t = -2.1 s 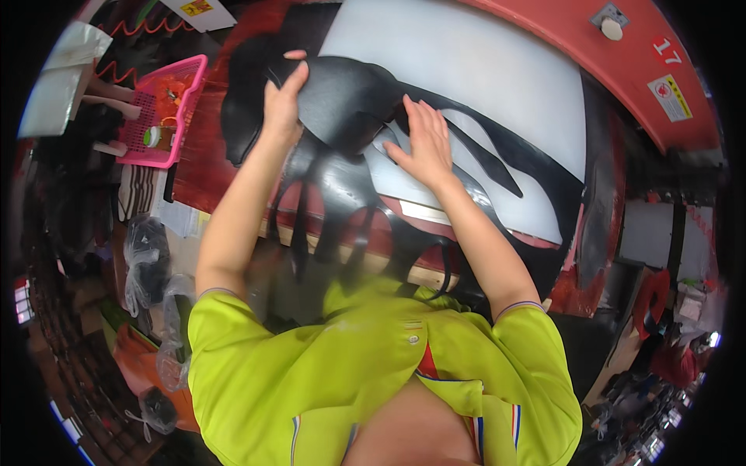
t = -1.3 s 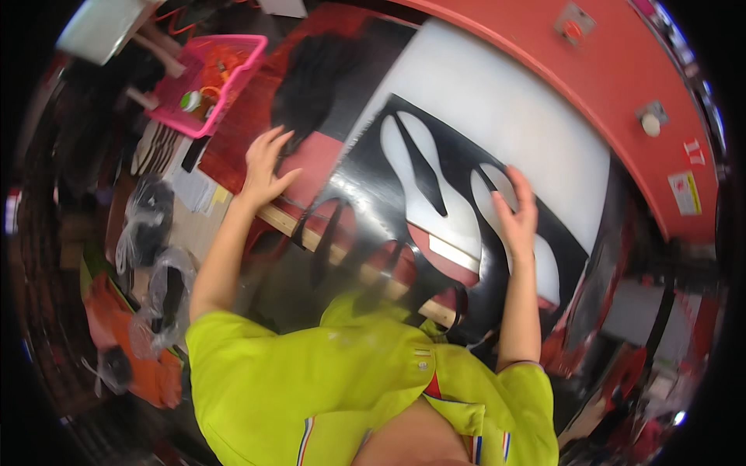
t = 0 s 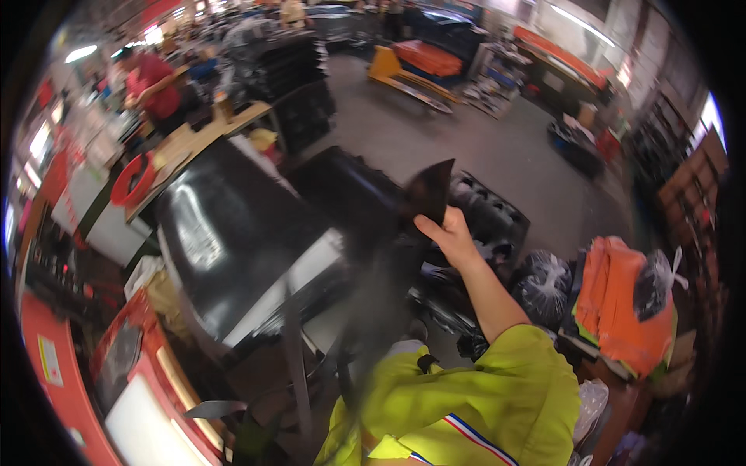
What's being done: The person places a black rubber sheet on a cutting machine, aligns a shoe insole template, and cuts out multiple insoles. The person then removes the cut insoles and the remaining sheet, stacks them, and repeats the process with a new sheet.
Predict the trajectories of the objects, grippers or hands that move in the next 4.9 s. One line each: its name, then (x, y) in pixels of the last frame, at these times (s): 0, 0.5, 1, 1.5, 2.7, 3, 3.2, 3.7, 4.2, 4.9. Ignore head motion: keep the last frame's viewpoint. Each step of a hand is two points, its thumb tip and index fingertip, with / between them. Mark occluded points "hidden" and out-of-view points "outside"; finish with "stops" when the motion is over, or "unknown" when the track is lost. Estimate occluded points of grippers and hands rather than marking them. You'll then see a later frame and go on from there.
black rubber sheet with rows of cutouts: (356, 297) (488, 157) (473, 232) (456, 255) (466, 230) stops
glossy black rubber sheet: (227, 233) (227, 233) (227, 233) (227, 233) (227, 233) (234, 201) (232, 181) (254, 207) (258, 223) (257, 226)
left hand: (160, 408)/(157, 391) (356, 10)/outside (421, 189)/(428, 187) (391, 229)/(400, 227) (317, 261)/(312, 247) (275, 220)/(275, 230) (263, 193)/(261, 195) (252, 236)/(253, 238) (246, 324)/(246, 336) (200, 241)/(196, 245)
right hand: (415, 217)/(410, 210) (618, 105)/(621, 111) (541, 258)/(541, 253) (519, 300)/(518, 293) (298, 223)/(308, 233) (294, 201)/(292, 218) (279, 171)/(274, 189) (321, 217)/(319, 219) (328, 221)/(330, 222) (317, 178)/(317, 178)

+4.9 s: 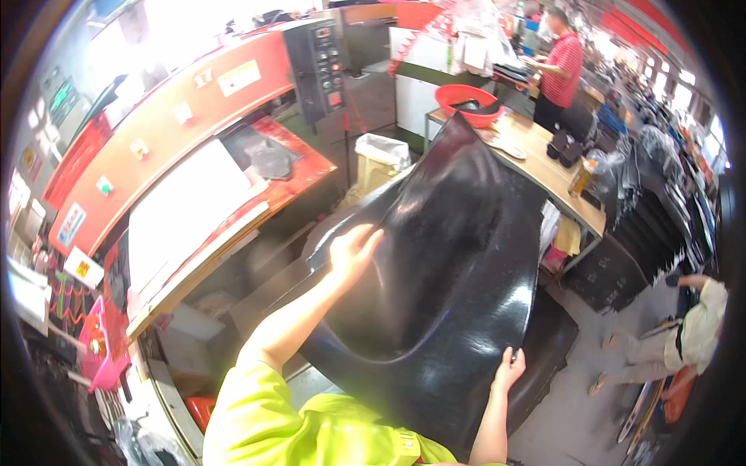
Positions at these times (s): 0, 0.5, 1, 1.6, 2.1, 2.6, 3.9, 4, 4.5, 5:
glossy black rubber sheet: (431, 291) (289, 259) (227, 278) (239, 252) (227, 205) (222, 207) (191, 218) stops
metal insole-shaped cutting die: (266, 155) (266, 155) (266, 155) (266, 155) (266, 155) (266, 155) (266, 155) (266, 155) (270, 162) (182, 180)
left hand: (375, 234)/(370, 229) (187, 286)/(191, 283) (140, 321)/(146, 313) (224, 282)/(224, 266) (214, 267)/(212, 246) (184, 269)/(179, 247) (176, 269)/(163, 246) unknown
right hand: (508, 348)/(510, 346) (421, 291)/(425, 285) (291, 264)/(303, 242) (292, 267)/(293, 244) (246, 206)/(254, 186) (223, 241)/(231, 219) (242, 216)/(244, 212) (263, 192)/(267, 169) (277, 174)/(271, 153) (180, 181)/(189, 168)

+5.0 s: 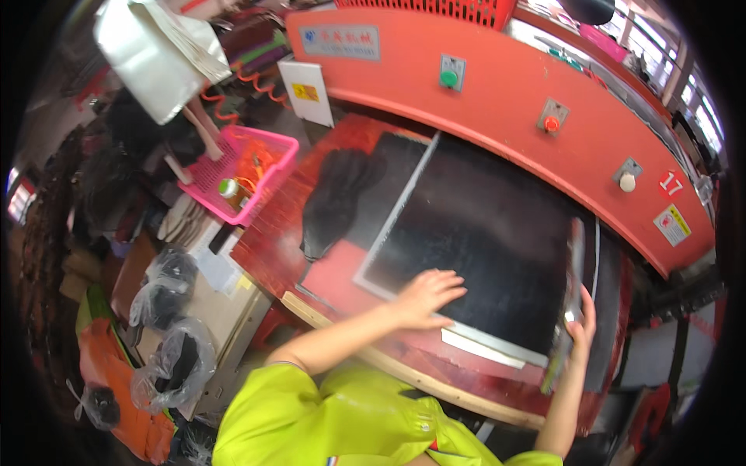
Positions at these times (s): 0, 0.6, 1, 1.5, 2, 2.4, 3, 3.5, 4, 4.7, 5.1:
metal insole-shaped cutting die: (568, 305) (451, 220) (431, 222) (432, 215) (440, 198) (468, 163) hidden hidden hidden (441, 203) (449, 239)
red sliding press table with wooden handle: (425, 338) (425, 338) (425, 338) (425, 338) (425, 338) (448, 289) (517, 223) (499, 216) (484, 207) (398, 345) (398, 345)
left hand: (442, 318)/(456, 285) (380, 293)/(384, 277) (405, 306)/(394, 291) (413, 299)/(403, 285) (425, 271)/(420, 253) (416, 133)/(407, 107) (469, 161)/(469, 137) (456, 154)/(457, 129) (466, 214)/(464, 201) (409, 216)/(409, 209) (431, 307)/(421, 285)
right hand: (569, 320)/(581, 281) (433, 228)/(462, 202) (405, 239)/(434, 210) (407, 234)/(434, 204) (422, 211)/(453, 186) (451, 286)/(466, 276) (469, 208)/(484, 203) (473, 213)/(486, 207) (473, 225)/(489, 215) (411, 231)/(445, 197) (439, 259)/(457, 222)

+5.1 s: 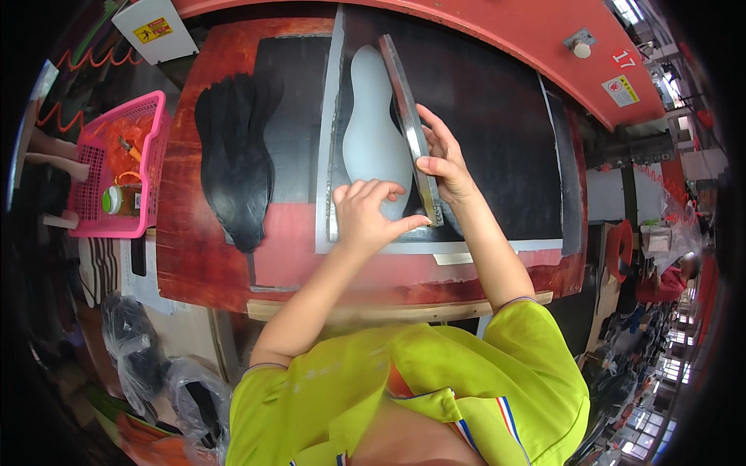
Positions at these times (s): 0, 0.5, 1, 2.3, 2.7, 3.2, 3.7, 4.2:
metal insole-shaped cutting die: (410, 130) (435, 131) (442, 133) hidden (444, 47) (436, 102) (480, 120) (487, 123)
red sliding press table with wooden handle: (385, 266) (385, 266) (385, 266) (431, 72) (431, 107) (446, 227) stops
black rubber insole cutout: hidden hidden hidden hidden hidden hidden (471, 139) (436, 137)
left hand: (421, 217)/(398, 195) (373, 229)/(363, 231) (385, 225)/(361, 232) (422, 90)/(411, 89) (431, 131)/(415, 131) (449, 145)/(418, 126) (461, 198)/(451, 196) (431, 194)/(427, 161)
right hand: (417, 161)/(413, 108) (461, 150)/(434, 109) (433, 178)/(442, 125) (471, 105)/(475, 108) (474, 140)/(480, 145) (428, 141)/(442, 92) (509, 143)/(483, 107) (483, 162)/(493, 118)

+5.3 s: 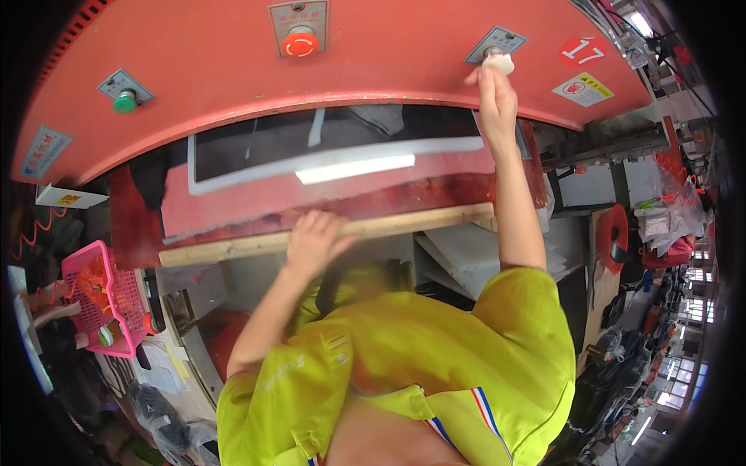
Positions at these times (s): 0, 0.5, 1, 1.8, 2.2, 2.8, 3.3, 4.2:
metal insole-shaped cutting die: (379, 118) (366, 133) (355, 146) (416, 229) (451, 218) (443, 143) (445, 167) (446, 210)
red sliding press table with wooden handle: (332, 198) (366, 168) (363, 343) (363, 343) (363, 343) (341, 244) (330, 160) (349, 324)
black rubber insole cutout: hidden hidden hidden (418, 331) (409, 397) stops
left hand: (352, 236)/(344, 220) (336, 200)/(327, 197) (362, 211)/(353, 200) (381, 294)/(376, 295) (380, 310)/(371, 309) (389, 276)/(384, 261) (376, 188)/(364, 173) (426, 299)/(439, 273)
right hand: (480, 76)/(467, 87) (393, 188)/(402, 187) (358, 208)/(373, 159) (425, 262)/(412, 204) (441, 253)/(454, 201) (509, 91)/(487, 102) (428, 172)/(434, 170) (429, 235)/(443, 182)

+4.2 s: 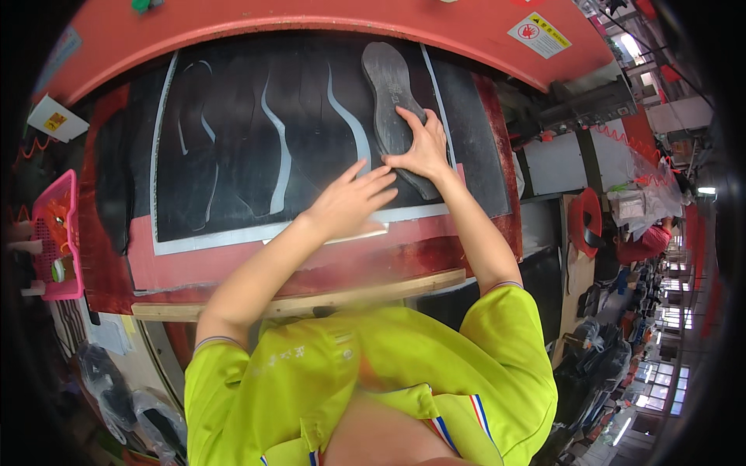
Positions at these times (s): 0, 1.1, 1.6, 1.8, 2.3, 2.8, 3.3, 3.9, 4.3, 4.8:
glossy black rubber sheet: (303, 134) (303, 134) (294, 166) (300, 178) (285, 194) stops
metal insole-shaped cutting die: (399, 116) (440, 187) (442, 180) (451, 166) (409, 125) stops
black rubber insole cutout: (251, 157) (251, 157) (251, 157) (251, 157) (251, 157) (251, 157) (251, 157) (162, 208) (122, 165) (129, 165)
black rubber insole cutout: (324, 140) (324, 140) (324, 140) (324, 140) (196, 240) (237, 250) (243, 240) (141, 220) (115, 170) (123, 169)
black rubber insole cutout: hidden (291, 206) (300, 203) (309, 228) (198, 244) (237, 251) (243, 240) (141, 220) (115, 170) (123, 169)
left hand: (381, 224)/(395, 193) (299, 278)/(311, 282) (335, 287)/(336, 236) (347, 315)/(346, 269) (168, 306)/(149, 278) (268, 300)/(271, 283) (271, 322)/(279, 299) (106, 258)/(94, 245) (55, 197)/(48, 180) (70, 193)/(57, 179)
right hand: (386, 161)/(399, 108) (450, 210)/(434, 161) (458, 203)/(441, 157) (459, 196)/(452, 145) (406, 164)/(406, 115) (398, 159)/(403, 115) (251, 132)/(256, 108) (262, 120)/(265, 104) (259, 127)/(257, 109) (184, 129)/(199, 125)

